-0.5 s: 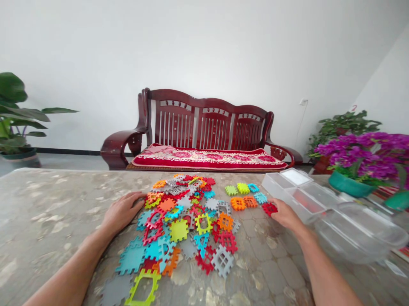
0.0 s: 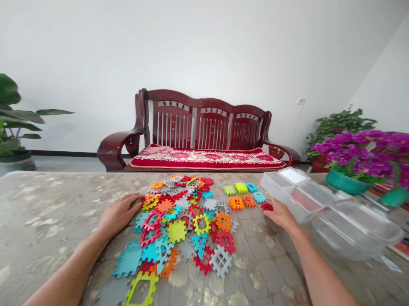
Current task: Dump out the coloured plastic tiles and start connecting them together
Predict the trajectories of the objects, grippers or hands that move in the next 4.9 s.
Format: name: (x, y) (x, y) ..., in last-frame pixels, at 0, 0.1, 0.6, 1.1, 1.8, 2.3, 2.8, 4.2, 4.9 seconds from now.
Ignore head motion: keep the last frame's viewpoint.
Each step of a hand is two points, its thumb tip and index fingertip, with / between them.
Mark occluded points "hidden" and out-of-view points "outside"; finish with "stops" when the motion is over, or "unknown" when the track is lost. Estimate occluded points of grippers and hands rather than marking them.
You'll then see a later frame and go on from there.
orange window tile: (223, 222) (223, 222) (223, 222) (223, 222) (223, 222) (223, 222) (223, 218) (234, 187) (236, 201)
right hand: (267, 211)/(264, 201) (269, 213)/(264, 201) (255, 203)/(250, 197) (220, 205)/(215, 194) (224, 199)/(217, 192) (229, 205)/(220, 203) (225, 220)/(217, 213) (236, 193)/(233, 179) (236, 204)/(228, 192)

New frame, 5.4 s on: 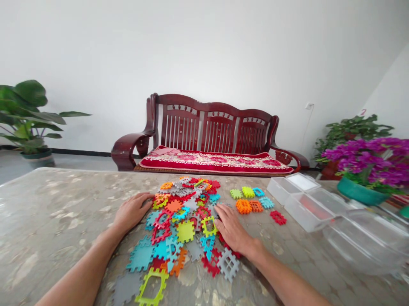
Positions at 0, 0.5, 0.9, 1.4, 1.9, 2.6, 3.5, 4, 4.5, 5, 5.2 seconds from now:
lime green square tile: hidden hidden (200, 183) (199, 184) (206, 191) (225, 181) (232, 187) (236, 190) stops
orange cut-out tile: hidden hidden hidden hidden hidden (211, 191) (211, 191) (211, 191) (217, 197) (222, 201) (222, 201)
right hand: (215, 220)/(212, 208) (214, 212)/(211, 203) (217, 194)/(214, 184) (208, 194)/(197, 185) (222, 202)/(210, 191) (225, 189)/(222, 176) (223, 192)/(217, 185) (215, 195)/(209, 186) (221, 191)/(214, 190) (207, 196)/(212, 195) (209, 195)/(210, 190)

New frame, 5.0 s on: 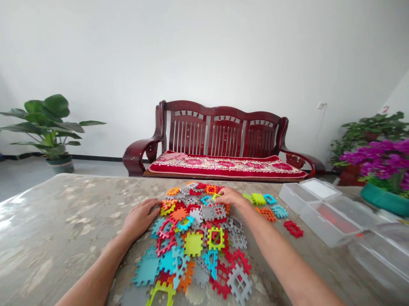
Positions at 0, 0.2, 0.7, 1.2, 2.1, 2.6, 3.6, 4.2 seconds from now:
lime green cut-out tile: (217, 197) (219, 196) (244, 187) (259, 198) hidden hidden (258, 198) (258, 198)
orange cut-out tile: (228, 208) (228, 208) (228, 208) (228, 208) (228, 208) (228, 208) hidden (256, 205)
right hand: (216, 203)/(220, 202) (217, 202)/(218, 196) (245, 186)/(241, 182) (263, 194)/(257, 192) (250, 206)/(242, 193) (247, 206)/(239, 193) unknown

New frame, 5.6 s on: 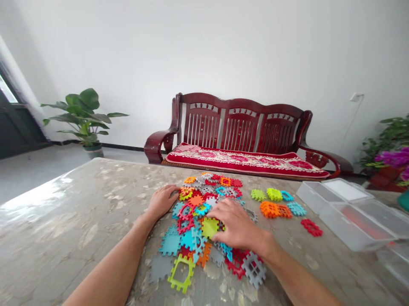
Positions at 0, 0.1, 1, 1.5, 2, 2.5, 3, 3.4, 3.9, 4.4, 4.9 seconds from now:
solid lime green tile: (210, 227) (210, 228) (232, 199) (233, 201) (235, 198) (278, 188) (273, 192) (274, 193) (275, 193) (277, 193) hidden
lime green arch tile: (233, 226) (233, 226) (233, 226) (233, 226) (233, 226) (233, 226) (233, 226) (233, 226) (233, 226) (234, 227) (275, 190)
right hand: (213, 235)/(207, 218) (210, 242)/(204, 223) (232, 205)/(229, 188) (238, 212)/(228, 191) (241, 207)/(233, 189) (279, 194)/(275, 183) (276, 201)/(269, 183) (279, 202)/(268, 184) (266, 202)/(254, 188) (239, 237)/(225, 214) (275, 197)/(268, 183)

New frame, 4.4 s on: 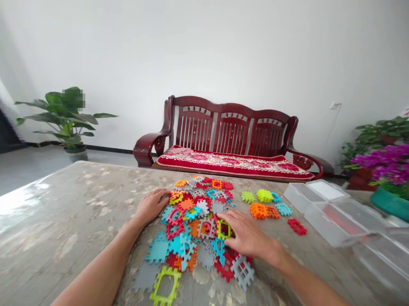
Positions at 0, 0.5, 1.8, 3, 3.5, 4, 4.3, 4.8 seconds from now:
lime green arch tile: (224, 229) (264, 192) hidden (264, 195) stops
blue frame tile: (192, 213) (192, 213) (192, 213) (192, 213) (190, 213) (213, 195) (213, 199) hidden
right hand: (229, 240)/(216, 217) (264, 199)/(258, 185) (257, 198)/(248, 189) (213, 204)/(206, 197) (199, 213)/(191, 213) (215, 202)/(208, 194) (214, 209)/(208, 198) (212, 211)/(206, 206)

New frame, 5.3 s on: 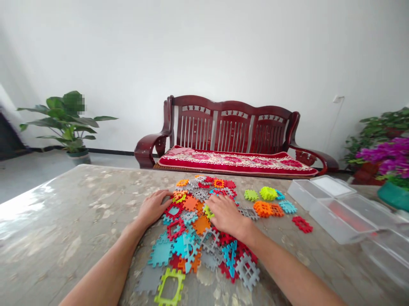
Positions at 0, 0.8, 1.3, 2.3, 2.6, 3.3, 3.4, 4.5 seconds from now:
lime green window tile: (208, 212) (261, 186) (268, 192) (264, 192) (264, 193) (265, 193) (265, 193) hidden
lime green lattice tile: hidden (222, 220) (222, 220) (222, 220) (222, 220) (217, 215) (227, 223) (232, 193)
right hand: (213, 216)/(207, 209) (257, 193)/(253, 181) (272, 199)/(265, 183) (273, 200)/(258, 184) (247, 199)/(242, 196) (220, 213)/(219, 215) (221, 211)/(220, 214) (233, 200)/(229, 185)

